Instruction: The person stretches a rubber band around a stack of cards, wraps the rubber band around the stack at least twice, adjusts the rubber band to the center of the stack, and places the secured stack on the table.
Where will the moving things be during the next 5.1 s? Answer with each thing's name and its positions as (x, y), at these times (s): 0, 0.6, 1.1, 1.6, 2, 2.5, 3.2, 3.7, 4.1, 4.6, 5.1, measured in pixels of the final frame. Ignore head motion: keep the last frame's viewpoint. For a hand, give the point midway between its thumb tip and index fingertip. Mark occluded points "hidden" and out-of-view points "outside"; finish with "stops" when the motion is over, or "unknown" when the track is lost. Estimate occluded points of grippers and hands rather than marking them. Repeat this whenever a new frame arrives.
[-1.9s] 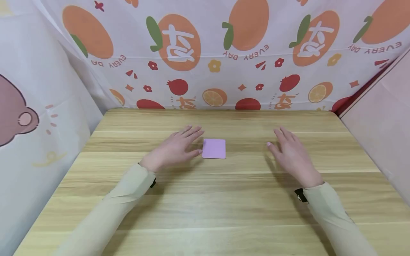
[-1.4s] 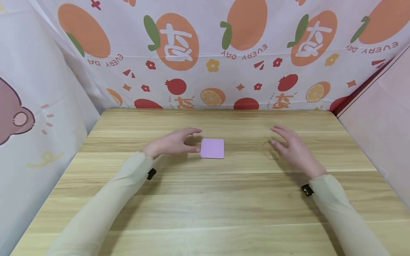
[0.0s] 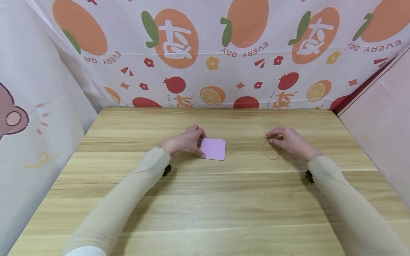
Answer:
stack of lilac square cards: (213, 149) (213, 151) (212, 150) (212, 149) (212, 149) (213, 151) (212, 144) (214, 143) stops
thin tan rubber band: (272, 149) (272, 149) (271, 150) (271, 149) (271, 150) (271, 150) (265, 139) (252, 133) (245, 132) (234, 134) (231, 137)
left hand: (194, 148) (195, 150) (196, 150) (195, 146) (195, 145) (195, 145) (195, 139) (196, 137) (197, 135) (198, 135) (200, 137)
right hand: (258, 139) (258, 143) (259, 143) (259, 143) (259, 142) (259, 142) (255, 133) (245, 130) (237, 126) (224, 129) (220, 131)

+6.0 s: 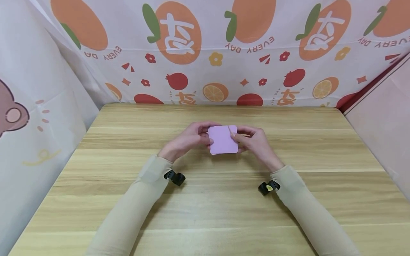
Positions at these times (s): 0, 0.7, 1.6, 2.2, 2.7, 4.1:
stack of lilac square cards: (223, 139) (224, 138) (223, 138) (215, 124) (208, 120) (210, 122)
thin tan rubber band: (231, 133) (233, 132) (233, 133) (225, 127) (216, 127) (220, 123)
left hand: (207, 134) (206, 135) (204, 135) (196, 123) (189, 121) (191, 121)
right hand: (221, 133) (223, 131) (223, 130) (214, 145) (207, 158) (218, 131)

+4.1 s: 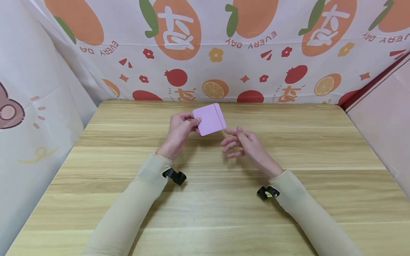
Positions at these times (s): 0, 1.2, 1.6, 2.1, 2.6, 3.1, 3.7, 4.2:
stack of lilac square cards: (209, 119) (222, 135) (226, 139) (226, 139) (223, 137) (218, 132) stops
thin tan rubber band: (220, 121) (234, 139) (238, 147) (239, 143) (236, 139) (228, 131) stops
left hand: (190, 119) (201, 134) (207, 140) (208, 138) (206, 134) (200, 128) (197, 126) (196, 128)
right hand: (218, 129) (221, 130) (219, 132) (221, 137) (226, 134) (220, 133) (214, 141) (215, 141)

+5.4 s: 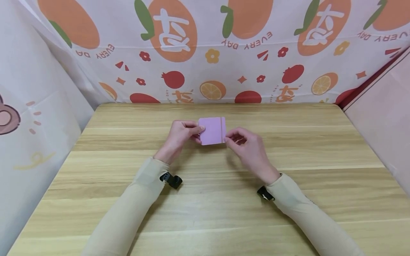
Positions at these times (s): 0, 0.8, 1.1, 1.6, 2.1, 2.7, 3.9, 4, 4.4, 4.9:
stack of lilac square cards: (212, 131) (220, 136) (224, 139) (225, 142) (227, 143) (222, 134) (217, 128) (217, 129) (219, 128) (220, 127)
thin tan rubber band: (222, 130) (230, 136) (234, 140) (234, 143) (235, 144) (229, 134) (224, 128) stops
left hand: (193, 128) (202, 133) (205, 135) (207, 136) (208, 137) (202, 129) (196, 123) (197, 123) (199, 123) (200, 125)
right hand: (215, 139) (226, 125) (226, 126) (224, 128) (223, 128) (223, 127) (215, 142) stops

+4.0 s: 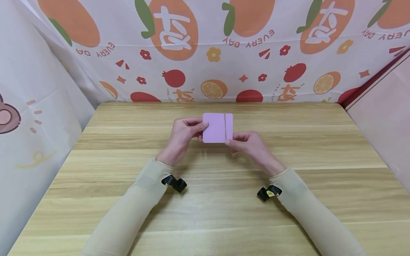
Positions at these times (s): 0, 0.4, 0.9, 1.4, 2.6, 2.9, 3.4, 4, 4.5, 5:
stack of lilac square cards: (218, 128) (220, 128) (221, 126) (222, 127) (227, 137) (227, 140) (230, 144) (225, 132) (221, 129) (220, 128)
thin tan rubber band: (226, 127) (227, 126) (227, 126) (228, 126) (233, 138) (233, 141) (235, 145) (229, 132) (224, 129) (224, 127)
left hand: (197, 122) (200, 123) (201, 125) (202, 126) (208, 135) (208, 137) (212, 140) (205, 129) (200, 126) (200, 126)
right hand: (215, 143) (215, 142) (215, 140) (214, 140) (227, 125) (225, 127) (223, 130) (219, 133) (215, 142) (213, 142)

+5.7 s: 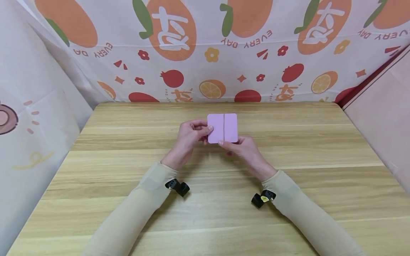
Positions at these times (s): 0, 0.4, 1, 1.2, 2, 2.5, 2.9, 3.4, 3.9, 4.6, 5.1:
stack of lilac square cards: (222, 129) (221, 129) (228, 136) (229, 139) (232, 144) (224, 134) (224, 134) (225, 135) (225, 136) stops
thin tan rubber band: (224, 128) (223, 128) (229, 137) (231, 139) (234, 144) (226, 134) (225, 134) (226, 135) (226, 136) stops
left hand: (202, 127) (201, 127) (207, 135) (209, 137) (213, 140) (205, 132) (204, 132) (203, 129) (205, 141) (205, 143) (204, 145)
right hand: (210, 144) (210, 143) (223, 127) (224, 125) (223, 128) (221, 127) (218, 138) (220, 139) (220, 140) (218, 139) (218, 142)

